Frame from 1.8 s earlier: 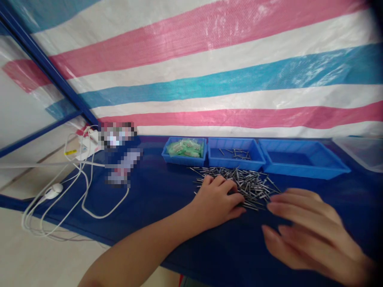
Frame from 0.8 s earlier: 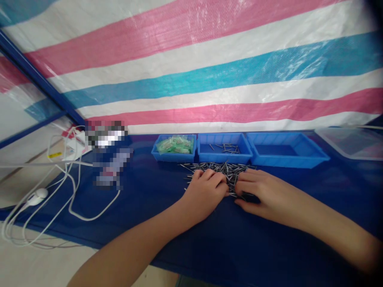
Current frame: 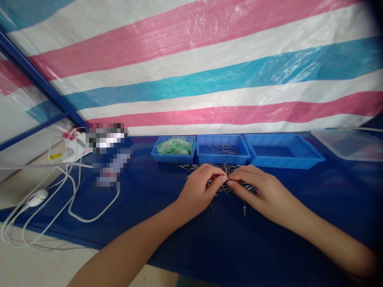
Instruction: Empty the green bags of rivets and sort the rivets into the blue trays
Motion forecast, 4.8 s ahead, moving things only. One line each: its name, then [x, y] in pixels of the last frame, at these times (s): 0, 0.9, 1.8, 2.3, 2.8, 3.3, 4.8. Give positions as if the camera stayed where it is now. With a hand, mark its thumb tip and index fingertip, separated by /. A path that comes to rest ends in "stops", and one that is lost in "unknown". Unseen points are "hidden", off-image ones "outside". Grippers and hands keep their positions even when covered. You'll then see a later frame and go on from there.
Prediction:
silver rivet: [227, 178] [225, 148] hidden hidden hidden hidden hidden
silver rivet: hidden hidden hidden [230, 190] [228, 183] [229, 179] hidden
left hand: [225, 178]/[226, 178] [220, 179]/[221, 171] [226, 190]/[230, 189] [227, 190]/[230, 189] [228, 187]/[225, 183] [230, 185]/[230, 184] [239, 204]/[232, 195]
right hand: [231, 183]/[228, 186] [233, 150]/[237, 149] [237, 197]/[241, 199] [233, 193]/[234, 197] [231, 186]/[227, 187] [231, 181]/[232, 174] [251, 195]/[249, 201]

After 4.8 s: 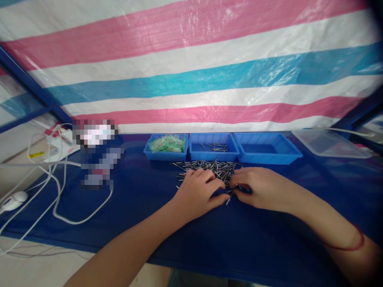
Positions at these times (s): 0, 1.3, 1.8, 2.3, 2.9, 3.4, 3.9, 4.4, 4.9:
silver rivet: hidden [218, 173] [225, 148] hidden hidden hidden hidden hidden hidden
left hand: [229, 198]/[222, 190] [219, 179]/[218, 179] [213, 172]/[211, 162] [224, 188]/[223, 186] [224, 181]/[220, 181] [218, 174]/[218, 175] [216, 171]/[215, 171] [204, 176]/[210, 177] [217, 189]/[211, 185]
right hand: [239, 189]/[238, 195] [221, 173]/[219, 173] [231, 156]/[228, 155] [234, 158]/[231, 157] [231, 165]/[227, 165] [224, 170]/[224, 171] [224, 173]/[220, 171] [231, 153]/[231, 148] [226, 169]/[222, 162]

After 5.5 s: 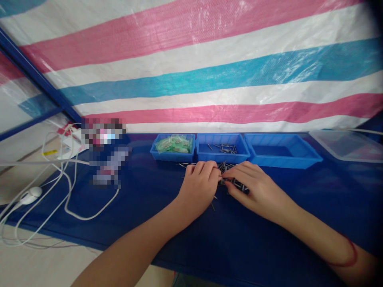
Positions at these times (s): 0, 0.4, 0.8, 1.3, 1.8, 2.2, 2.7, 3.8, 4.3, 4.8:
silver rivet: [222, 179] [226, 175] [227, 172] [228, 172] [233, 148] hidden hidden hidden hidden hidden
left hand: [219, 178]/[217, 177] [224, 177]/[224, 175] [222, 173]/[224, 171] [222, 176]/[223, 173] [224, 180]/[226, 173] [216, 186]/[222, 187] [233, 197]/[230, 193] [228, 183]/[228, 179] [226, 179]/[225, 177] [217, 183]/[217, 181]
right hand: [228, 183]/[224, 182] [229, 180]/[224, 181] [232, 178]/[226, 178] [235, 176]/[234, 174] [238, 156]/[238, 153] [238, 161]/[235, 156] [239, 171]/[232, 169] [233, 177]/[233, 177] [236, 180]/[229, 177] [239, 155]/[241, 154]

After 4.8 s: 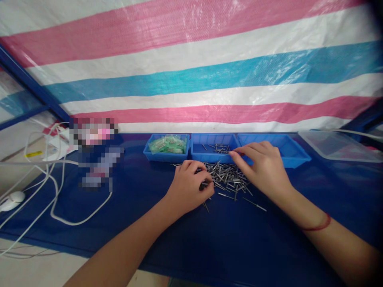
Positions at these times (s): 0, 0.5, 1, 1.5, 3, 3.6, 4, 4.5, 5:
left hand: [211, 184]/[211, 182] [219, 188]/[216, 187] [218, 188]/[215, 185] [220, 179]/[219, 179] [213, 186]/[212, 185] [207, 185]/[213, 186] [210, 185]/[210, 185] [207, 181]/[206, 183] [211, 181]/[210, 182]
right hand: [233, 155]/[235, 155] [233, 169]/[230, 169] [230, 173]/[227, 176] [224, 177]/[225, 178] [233, 165]/[229, 162] [225, 175]/[222, 175] [227, 176]/[224, 178] stops

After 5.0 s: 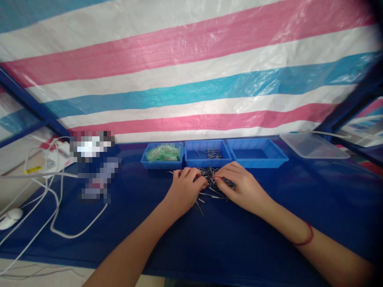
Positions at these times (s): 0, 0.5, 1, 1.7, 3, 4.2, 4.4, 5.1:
left hand: [204, 186]/[204, 187] [210, 184]/[210, 185] [212, 186]/[215, 184] [213, 187]/[211, 187] [204, 188]/[210, 185] [225, 200]/[223, 196] [223, 198]/[221, 196] [222, 201]/[219, 199]
right hand: [217, 179]/[214, 183] [215, 183]/[210, 184] [216, 182]/[212, 177] [214, 184]/[212, 185] [222, 170]/[219, 172] [225, 170]/[222, 174] [225, 171]/[222, 175] [223, 174]/[219, 177]

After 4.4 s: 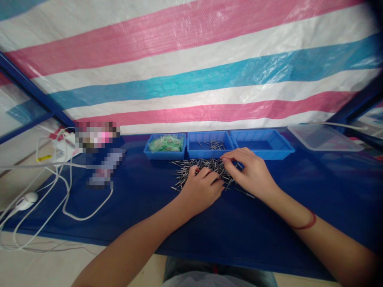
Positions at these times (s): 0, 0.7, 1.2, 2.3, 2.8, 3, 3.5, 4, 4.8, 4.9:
silver rivet: hidden hidden hidden [213, 169] [213, 166] [225, 143] hidden hidden hidden hidden
left hand: [223, 187]/[222, 185] [222, 189]/[219, 188] [218, 186]/[215, 187] [214, 174]/[215, 173] [210, 169]/[208, 168] [209, 169]/[208, 162] [220, 185]/[225, 178] [223, 185]/[225, 177] [212, 178]/[216, 175] [212, 177]/[216, 174]
right hand: [226, 161]/[223, 164] [224, 163]/[221, 166] [224, 164]/[220, 167] [217, 170]/[214, 172] [219, 167]/[214, 168] [228, 150]/[226, 149] [228, 156]/[225, 152] [225, 162]/[221, 161] [224, 162]/[220, 163] [223, 163]/[220, 164]

